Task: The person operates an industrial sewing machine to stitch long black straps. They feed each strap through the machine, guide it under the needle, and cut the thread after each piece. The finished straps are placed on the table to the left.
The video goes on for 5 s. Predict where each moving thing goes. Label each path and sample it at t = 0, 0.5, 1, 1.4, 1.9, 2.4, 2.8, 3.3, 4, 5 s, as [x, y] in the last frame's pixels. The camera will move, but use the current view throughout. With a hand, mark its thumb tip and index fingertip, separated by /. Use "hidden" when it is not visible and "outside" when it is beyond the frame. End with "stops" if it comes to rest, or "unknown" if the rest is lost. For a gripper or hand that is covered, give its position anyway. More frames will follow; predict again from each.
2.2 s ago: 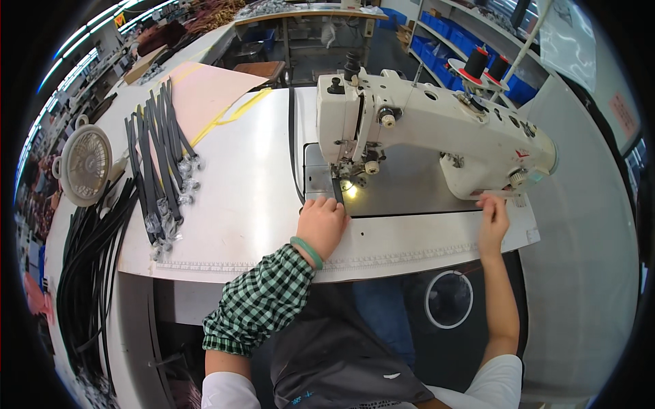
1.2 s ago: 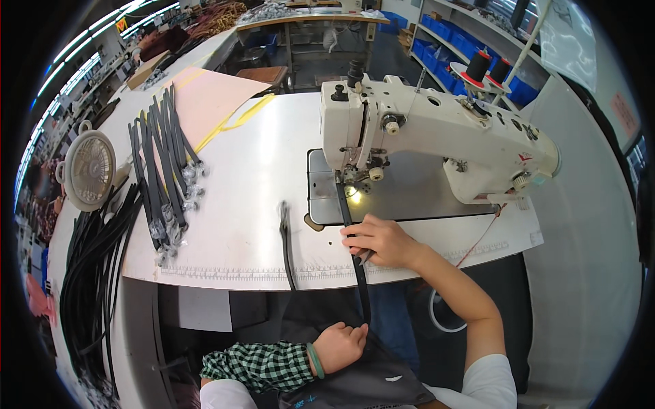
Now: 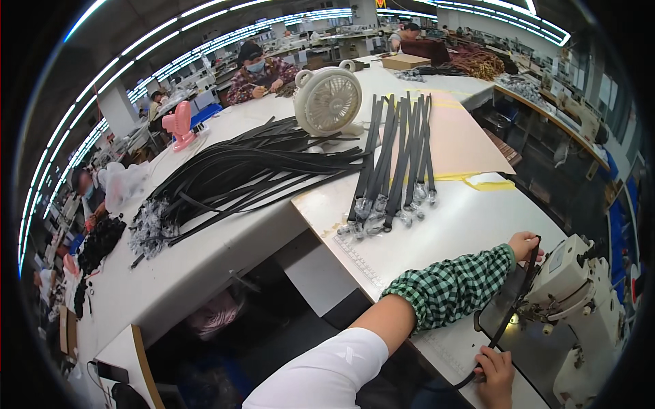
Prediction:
left hand: [538, 237]/[539, 242] [499, 248]/[496, 262] [502, 267]/[502, 264] [502, 305]/[516, 298] [503, 273]/[511, 267] [506, 278]/[505, 274] [506, 278]/[504, 277] [504, 273]/[503, 272] [479, 316]/[487, 312] [482, 328]/[498, 314]
right hand: [481, 365]/[480, 356] [471, 367]/[477, 355] stops

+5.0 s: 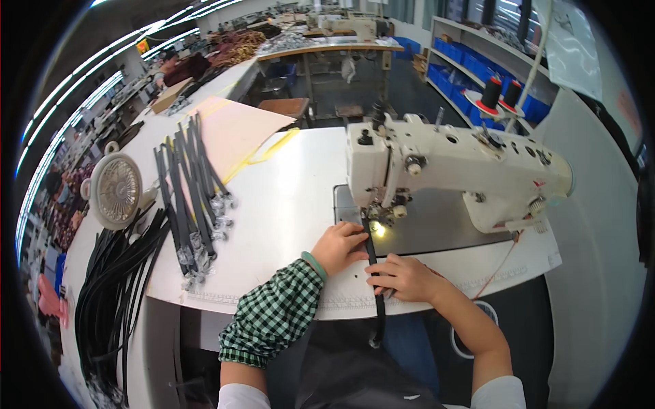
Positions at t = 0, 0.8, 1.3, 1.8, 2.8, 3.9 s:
long black strap: [370, 248] [373, 253] [371, 250] [371, 245] [366, 221] [367, 222]
left hand: [363, 257]/[365, 235] [364, 256]/[367, 234] [363, 257]/[366, 235] [364, 255]/[367, 236] [370, 243]/[368, 231] [364, 239]/[370, 228]
right hand: [379, 292]/[376, 284] [383, 290]/[376, 281] [379, 294]/[376, 283] [393, 282]/[379, 275] [504, 217]/[505, 202] [575, 187]/[571, 189]

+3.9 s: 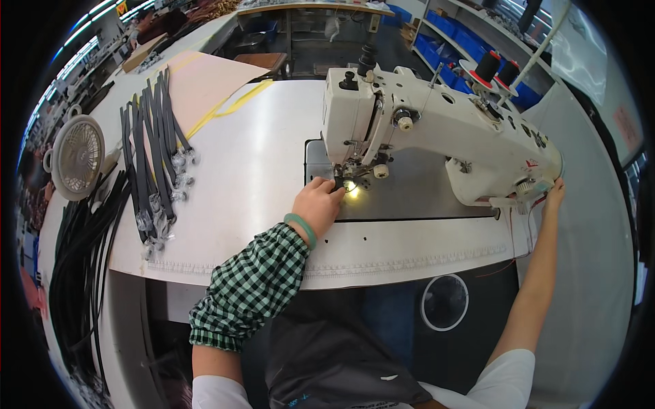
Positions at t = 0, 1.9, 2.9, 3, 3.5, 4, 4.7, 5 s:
long black strap: [339, 182] [285, 215] [294, 246] [300, 274] [308, 256] [298, 248] stops
red-handled thread snips: hidden [332, 235] [339, 279] [326, 294] [303, 311] [302, 304] [292, 313] [296, 309]
left hand: [335, 201]/[342, 190] [283, 244]/[299, 238] [284, 304]/[303, 299] [278, 314]/[288, 313] [292, 322]/[288, 312] [268, 308]/[266, 306] [267, 311]/[265, 311] [263, 311]/[261, 311]
right hand: [559, 176]/[554, 176] [336, 245]/[339, 236] [330, 287]/[328, 261] [326, 307]/[325, 283] [307, 318]/[308, 300] [304, 313]/[303, 295] [299, 321]/[295, 304] [296, 318]/[297, 303]

